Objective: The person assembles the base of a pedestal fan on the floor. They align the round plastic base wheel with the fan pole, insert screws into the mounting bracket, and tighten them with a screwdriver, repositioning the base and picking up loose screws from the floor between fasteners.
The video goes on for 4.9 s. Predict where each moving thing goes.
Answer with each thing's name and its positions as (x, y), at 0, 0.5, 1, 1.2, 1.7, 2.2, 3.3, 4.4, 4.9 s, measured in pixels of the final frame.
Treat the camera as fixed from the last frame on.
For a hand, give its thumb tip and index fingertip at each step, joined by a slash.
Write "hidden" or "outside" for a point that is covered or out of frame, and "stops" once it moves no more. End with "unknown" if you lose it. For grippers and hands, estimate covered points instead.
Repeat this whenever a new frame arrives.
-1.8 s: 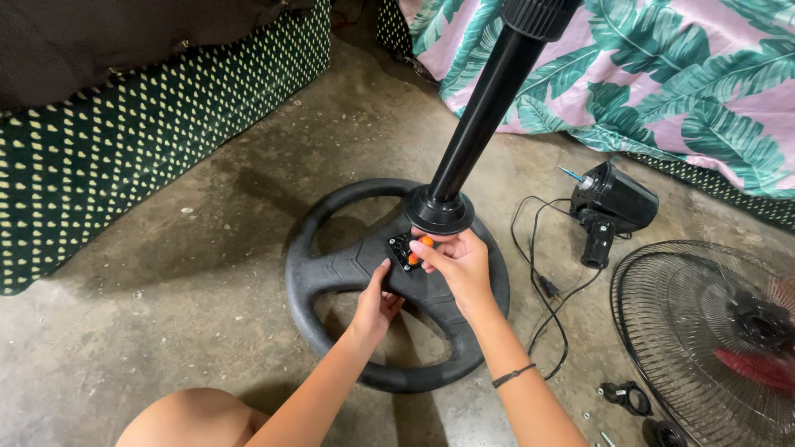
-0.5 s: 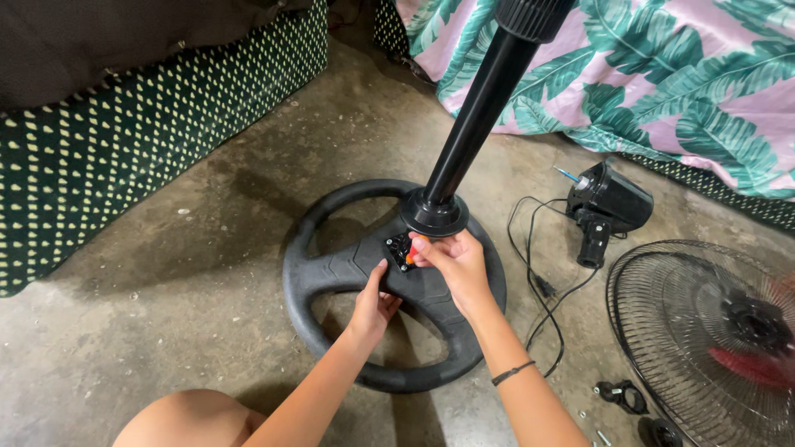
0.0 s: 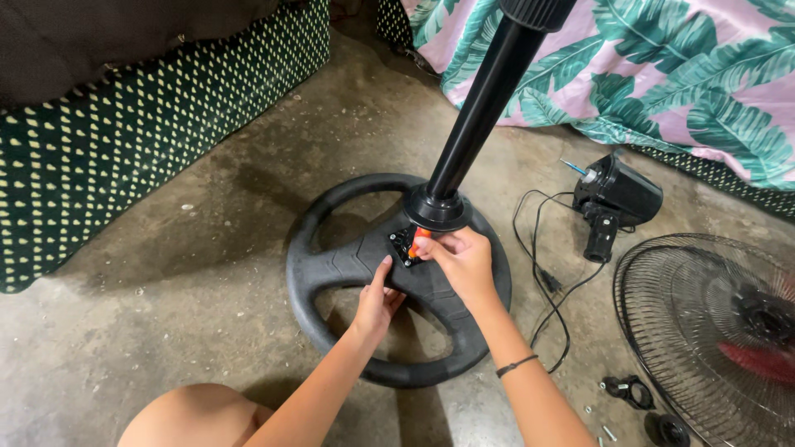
red and orange screwdriver: (417, 243) (418, 245) (450, 276) (458, 296) (506, 265) (625, 221) outside outside outside
round black pole collar cover: (437, 207) (438, 209) (435, 215) (420, 256) stops
left hand: (389, 256)/(400, 267) (389, 257)/(401, 268) (390, 251)/(401, 269) (388, 252)/(390, 274) (338, 230)/(360, 219) (358, 187)/(397, 173) (635, 181)/(662, 179) (545, 199)/(573, 205) (601, 404)/(614, 395)
right hand: (421, 241)/(423, 229) (416, 238)/(421, 226) (447, 239)/(435, 244) (456, 258)/(443, 262) (510, 231)/(493, 239) (660, 186)/(648, 214) outside outside (668, 422)/(653, 404)

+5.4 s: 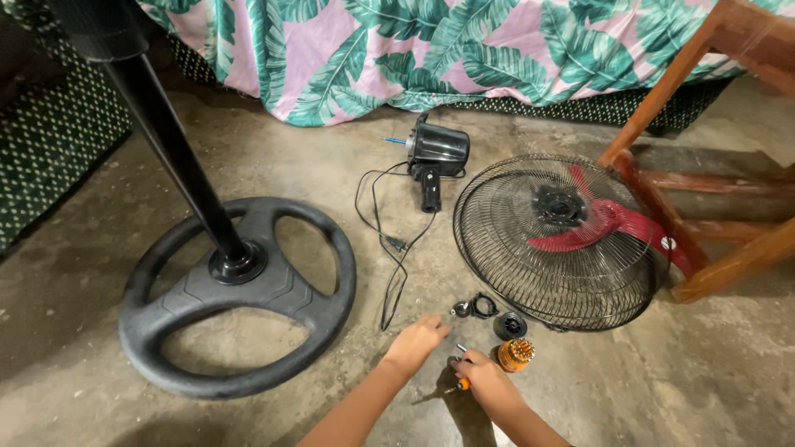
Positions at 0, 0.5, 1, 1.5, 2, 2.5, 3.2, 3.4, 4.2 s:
red and orange screwdriver: (462, 384) (473, 343) (479, 292) (437, 245) (337, 237) (326, 259) (352, 269) (347, 260) (332, 190)
black fan base with pole: (236, 291) (236, 291) (236, 291) (236, 291) (236, 291) (256, 290) (265, 293) (260, 297) (260, 297)
round black pole collar cover: (237, 261) (237, 261) (237, 261) (237, 261) (237, 261) (237, 261) (237, 261) (260, 261) (211, 201)
small silver screw: (461, 349) (456, 314) (449, 264) (390, 231) (296, 232) (292, 256) hidden hidden hidden
left hand: (439, 339)/(449, 332) (423, 295)/(415, 291) (313, 270)/(325, 253) (226, 268)/(239, 266) (203, 257)/(224, 267) (225, 282)/(236, 303) (224, 260)/(231, 279) (239, 261)/(241, 281) (176, 231)/(203, 224)
right hand: (462, 376)/(455, 368) (456, 345)/(454, 325) (470, 269)/(461, 261) (413, 235)/(403, 232) (313, 234)/(315, 238) (304, 259)/(304, 263) (331, 265)/(331, 269) (327, 253)/(325, 257) (309, 199)/(312, 201)

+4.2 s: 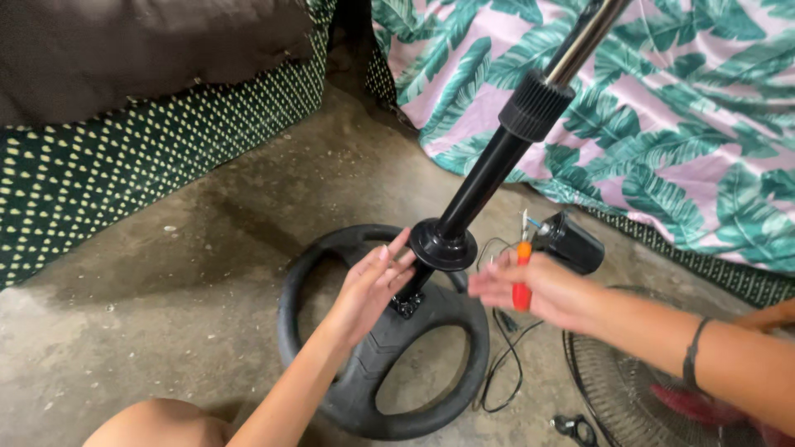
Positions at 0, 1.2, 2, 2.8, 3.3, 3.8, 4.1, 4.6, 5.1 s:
red and orange screwdriver: (523, 271) (448, 274) (404, 306) (464, 314) (483, 323) (483, 324) (484, 323) (489, 322) (493, 320)
round black pole collar cover: (442, 245) (446, 238) (422, 274) (410, 309) stops
left hand: (382, 249)/(401, 251) (355, 251)/(367, 267) (351, 289)/(379, 299) (406, 284)/(410, 270) (436, 305)/(439, 294) (443, 309)/(445, 296) (444, 312)/(447, 304) (446, 310)/(450, 297) (421, 291)/(424, 272)
right hand: (495, 269)/(494, 271) (436, 284)/(436, 269) (407, 320)/(411, 310) (439, 311)/(437, 301) (456, 314)/(452, 299) (461, 311)/(454, 300) (464, 310)/(463, 311) (467, 308)/(468, 318) (471, 312)/(466, 301)

